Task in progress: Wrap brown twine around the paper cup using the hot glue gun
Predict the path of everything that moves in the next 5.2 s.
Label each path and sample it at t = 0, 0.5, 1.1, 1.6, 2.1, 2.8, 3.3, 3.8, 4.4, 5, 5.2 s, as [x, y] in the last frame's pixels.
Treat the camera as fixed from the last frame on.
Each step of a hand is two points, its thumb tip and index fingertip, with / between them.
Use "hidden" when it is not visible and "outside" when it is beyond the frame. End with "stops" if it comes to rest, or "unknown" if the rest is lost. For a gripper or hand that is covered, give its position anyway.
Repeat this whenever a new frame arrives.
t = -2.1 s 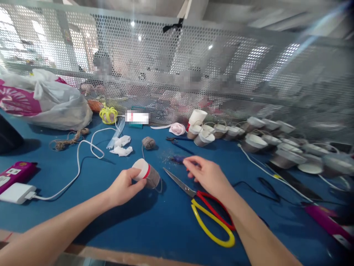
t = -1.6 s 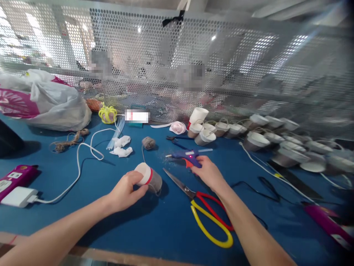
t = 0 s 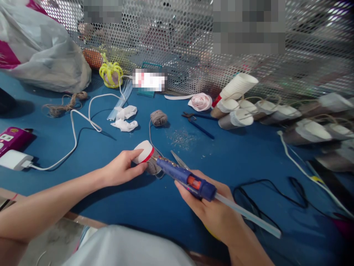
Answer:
blue hot glue gun: [189, 181] [190, 181] [189, 183] [194, 178] [187, 185] [193, 179] [182, 188] [195, 175] [197, 174] [209, 146] [207, 146]
left hand: [146, 164]/[149, 165] [146, 167]/[151, 165] [145, 169]/[151, 165] [142, 170]/[151, 163] [143, 169]/[150, 164] [141, 171]/[151, 162] [143, 170]/[148, 164] [141, 172]/[152, 164] [141, 172]/[149, 166] [143, 167]/[147, 158] [143, 166]/[146, 158]
right hand: [179, 184]/[180, 186] [180, 184]/[181, 186] [178, 186]/[179, 187] [183, 183]/[187, 187] [179, 188]/[179, 188] [181, 185]/[183, 185] [175, 188]/[177, 193] [183, 181]/[185, 187] [183, 180]/[191, 198] [200, 148]/[202, 156] [199, 147]/[202, 154]

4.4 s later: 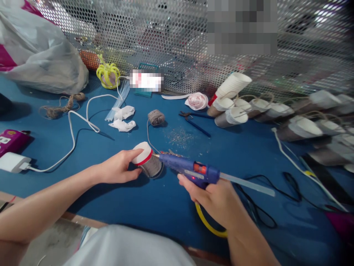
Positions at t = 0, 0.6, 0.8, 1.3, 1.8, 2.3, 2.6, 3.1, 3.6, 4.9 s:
twine-wrapped paper cup with red stripe: [148, 160] [147, 153] [147, 153] [147, 153] [150, 168] [151, 175] [152, 177] [152, 179] [153, 176] [158, 168]
blue hot glue gun: [193, 171] [204, 144] [203, 144] [200, 150] stops
brown twine strand: [148, 137] [148, 137] [148, 137] [148, 137] [159, 154] [158, 157] [158, 156] [158, 155] [156, 148] [153, 141]
left hand: [139, 171]/[147, 165] [141, 166]/[145, 157] [141, 165]/[144, 157] [142, 163]/[146, 154] [142, 178]/[149, 173] [144, 184]/[152, 178] [145, 185]/[152, 179] [144, 188]/[152, 181] [145, 184]/[151, 177] [144, 160]/[142, 162]
right hand: [180, 177]/[189, 194] [197, 146]/[198, 154] [196, 145]/[199, 152] [151, 180]/[150, 172] [169, 163]/[167, 169] [167, 163]/[167, 171] [165, 164]/[166, 171] [163, 165]/[164, 172] [164, 164]/[156, 160] [159, 167]/[158, 159]

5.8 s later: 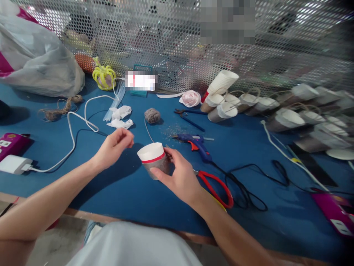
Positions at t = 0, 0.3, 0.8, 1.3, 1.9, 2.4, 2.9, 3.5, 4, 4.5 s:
twine-wrapped paper cup with red stripe: [155, 161] [153, 159] [148, 161] [151, 163] [151, 163] [151, 163] [151, 164] [145, 147] [147, 148] [148, 152]
blue hot glue gun: [195, 143] [195, 143] [195, 143] [195, 143] [195, 143] [195, 143] [195, 143] [195, 143] [193, 141] [204, 134]
brown twine strand: [150, 137] [150, 137] [157, 147] [158, 147] [157, 149] [157, 149] [157, 149] [163, 144] [161, 135] [161, 135]
left hand: [132, 136]/[131, 140] [150, 166]/[150, 155] [149, 168]/[145, 170] [150, 171]/[147, 172] [148, 173]/[151, 170] [148, 170]/[149, 171] [149, 170]/[147, 172] [142, 156]/[143, 156] [143, 159]/[144, 159] [145, 160]/[146, 161]
right hand: [153, 167]/[161, 149] [149, 169]/[158, 150] [157, 162]/[158, 160] [163, 158]/[162, 164] [162, 156]/[163, 163] [162, 156]/[163, 163] [162, 157]/[163, 164] [175, 160]/[168, 162] [198, 148]/[199, 146] [193, 148]/[195, 147]

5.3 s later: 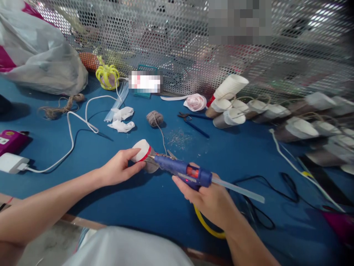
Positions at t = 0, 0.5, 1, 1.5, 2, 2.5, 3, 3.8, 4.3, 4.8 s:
blue hot glue gun: [186, 172] [184, 175] [187, 172] [190, 167] [189, 167] [189, 165] [187, 174] [182, 177] [189, 168] [185, 160]
right hand: [174, 179]/[176, 181] [175, 179]/[179, 183] [178, 177]/[177, 177] [183, 180]/[173, 181] [184, 179]/[175, 180] [181, 176]/[180, 185] [177, 180]/[177, 179] [175, 184]/[177, 186] [178, 179]/[182, 189] [174, 167]/[183, 180]

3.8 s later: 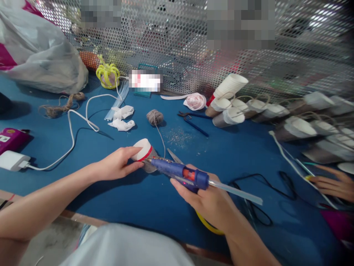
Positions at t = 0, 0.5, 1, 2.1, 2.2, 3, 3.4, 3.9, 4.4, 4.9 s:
twine-wrapped paper cup with red stripe: [146, 154] [146, 155] [147, 157] [146, 156] [147, 157] [148, 167] [149, 171] [150, 175] [151, 177] [153, 173]
blue hot glue gun: [183, 174] [189, 166] [185, 158] [199, 145] stops
brown twine strand: [163, 140] [163, 140] [163, 140] [163, 140] [163, 145] [165, 150] [167, 149] [168, 148] [163, 150] [159, 148]
left hand: [143, 164]/[148, 159] [144, 164]/[148, 159] [143, 165]/[146, 162] [144, 165]/[144, 163] [144, 166]/[145, 163] [146, 174]/[147, 171] [146, 177]/[149, 174] [144, 180]/[148, 179] [143, 182]/[147, 181] [145, 180]/[148, 179]
right hand: [175, 181]/[177, 183] [178, 176]/[182, 186] [174, 165]/[183, 177] [163, 169]/[167, 162] [153, 172]/[156, 168] [162, 163]/[164, 168] [162, 162]/[164, 167] [163, 162]/[165, 168] [163, 161]/[166, 168] [164, 158]/[164, 166]

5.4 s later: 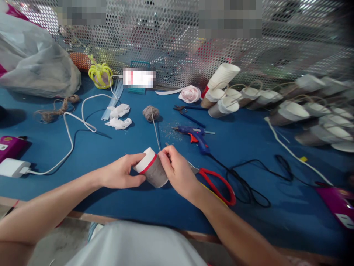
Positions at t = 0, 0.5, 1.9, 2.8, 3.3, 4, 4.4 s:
twine-wrapped paper cup with red stripe: [152, 168] [148, 168] [148, 162] [149, 160] [145, 148] [148, 153] [147, 151]
blue hot glue gun: [195, 135] [195, 135] [195, 135] [195, 135] [195, 135] [202, 138] [186, 157]
brown twine strand: [158, 143] [156, 143] [157, 142] [161, 142] [154, 136] stops
left hand: [146, 178]/[150, 173] [152, 172]/[151, 173] [151, 170]/[152, 166] [149, 164]/[150, 165] [144, 159]/[141, 164] [146, 161]/[146, 162] [146, 158]/[147, 158]
right hand: [161, 153]/[162, 159] [158, 155]/[158, 160] [155, 157]/[159, 163] [160, 157]/[166, 164] [196, 134]/[198, 134] [188, 147]/[190, 148] [180, 169]/[174, 169]

